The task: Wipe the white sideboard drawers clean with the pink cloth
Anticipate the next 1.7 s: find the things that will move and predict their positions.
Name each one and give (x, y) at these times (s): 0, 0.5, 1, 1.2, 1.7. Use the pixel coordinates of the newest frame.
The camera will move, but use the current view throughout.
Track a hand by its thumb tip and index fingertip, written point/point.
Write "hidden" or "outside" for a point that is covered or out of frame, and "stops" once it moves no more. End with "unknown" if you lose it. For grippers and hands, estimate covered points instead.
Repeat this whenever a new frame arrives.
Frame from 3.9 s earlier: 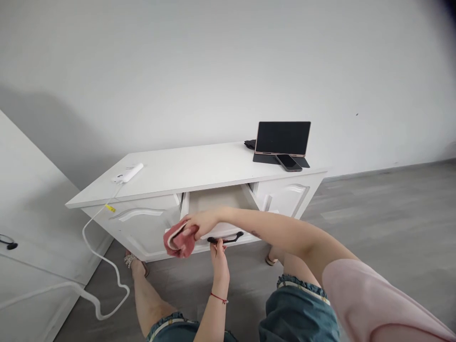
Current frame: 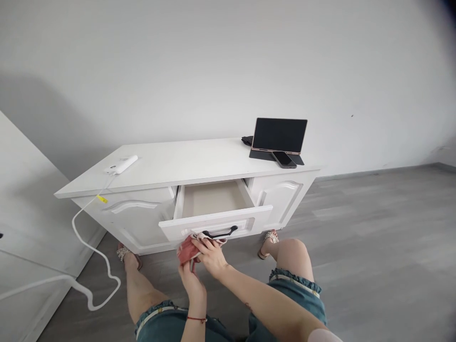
pink cloth: (189, 249) (225, 247) (221, 242) (221, 245) (256, 232)
left hand: (184, 254)/(183, 252) (216, 230)/(212, 237) stops
right hand: (195, 258)/(194, 255) (226, 250)/(220, 246) (216, 249)/(211, 241) (222, 248)/(215, 241) (261, 238)/(254, 232)

